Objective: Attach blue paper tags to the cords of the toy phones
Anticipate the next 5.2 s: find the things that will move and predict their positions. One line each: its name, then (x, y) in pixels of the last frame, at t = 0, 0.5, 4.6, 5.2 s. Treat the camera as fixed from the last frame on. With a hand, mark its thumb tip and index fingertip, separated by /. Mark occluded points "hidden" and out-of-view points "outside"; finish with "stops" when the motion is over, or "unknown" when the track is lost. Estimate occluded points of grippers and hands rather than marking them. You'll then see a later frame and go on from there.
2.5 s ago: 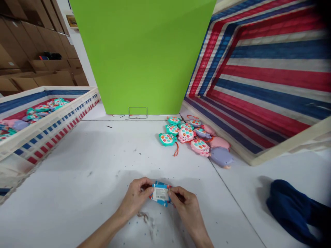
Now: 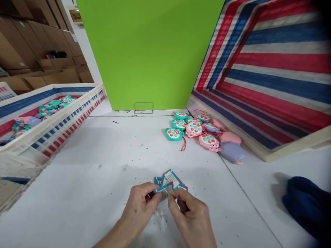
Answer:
blue paper tag: (164, 189) (163, 190) (217, 180) hidden
teal toy phone: (179, 125) (179, 125) (210, 156) (220, 171)
left hand: (160, 193)/(166, 201) (159, 194)/(165, 198) (213, 147)/(208, 151) (231, 179)/(216, 184)
right hand: (170, 197)/(173, 208) (170, 197)/(173, 209) (214, 161)/(211, 169) (219, 180)/(210, 184)

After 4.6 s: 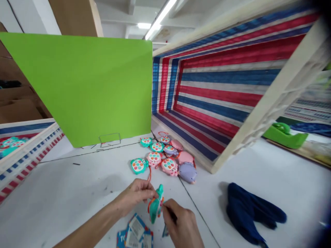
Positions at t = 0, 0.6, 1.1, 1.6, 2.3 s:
blue paper tag: (166, 230) hidden hidden (194, 234) hidden
teal toy phone: (157, 203) (170, 213) (171, 213) (173, 212) (175, 208)
left hand: (157, 194)/(156, 197) (176, 224)/(169, 231) unknown
right hand: (163, 205)/(162, 215) (171, 224)/(167, 231) unknown

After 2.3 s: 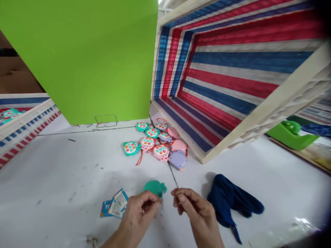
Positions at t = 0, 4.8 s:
left hand: (159, 201)/(159, 209) (103, 182)/(104, 169)

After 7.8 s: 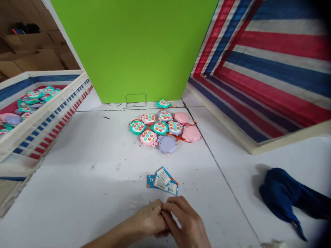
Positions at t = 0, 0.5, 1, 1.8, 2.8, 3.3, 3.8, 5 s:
blue paper tag: (164, 176) (164, 176) (166, 175) (165, 176) (155, 193) (162, 191) (168, 188) (165, 184)
teal toy phone: (138, 127) (138, 127) (138, 127) (138, 127) (138, 127) (138, 127) (135, 126) (157, 180)
left hand: (167, 227)/(165, 232) (161, 198)/(167, 199) (161, 181)/(165, 179) (163, 184)/(165, 188) (158, 189)/(159, 194) (128, 129)/(130, 131) (128, 121)/(129, 123) (161, 169)/(162, 175)
right hand: (165, 210)/(159, 213) (183, 203)/(185, 212) (184, 197)/(182, 207) (168, 183)/(169, 192) unknown

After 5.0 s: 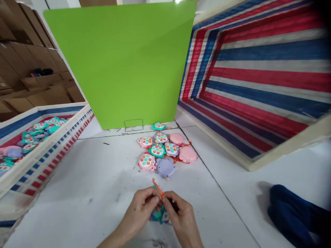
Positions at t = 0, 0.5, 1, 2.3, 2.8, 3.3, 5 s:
blue paper tag: (167, 215) (180, 203) (186, 200) hidden hidden hidden hidden
teal toy phone: (158, 210) (166, 211) (171, 206) hidden (160, 191) (159, 191) hidden
left hand: (161, 197)/(163, 204) (173, 189)/(173, 197) (177, 190)/(178, 196) (184, 193)/(185, 201) (183, 196)/(186, 203) (181, 196)/(182, 205) (139, 240)/(142, 224)
right hand: (162, 198)/(159, 205) (187, 207)/(182, 203) (211, 218)/(210, 230) (190, 193)/(188, 191) (186, 196)/(187, 197) (183, 199)/(184, 197) (177, 240)/(177, 243)

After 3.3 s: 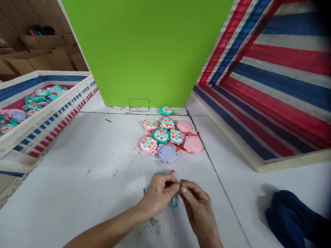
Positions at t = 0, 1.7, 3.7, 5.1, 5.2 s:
left hand: (180, 185)/(180, 194) (131, 216)/(135, 202) (166, 219)/(166, 241) (153, 198)/(158, 202) (154, 199)/(158, 203)
right hand: (183, 189)/(183, 187) (168, 221)/(167, 223) (166, 239)/(164, 245) (164, 203)/(161, 205) (163, 202)/(160, 201)

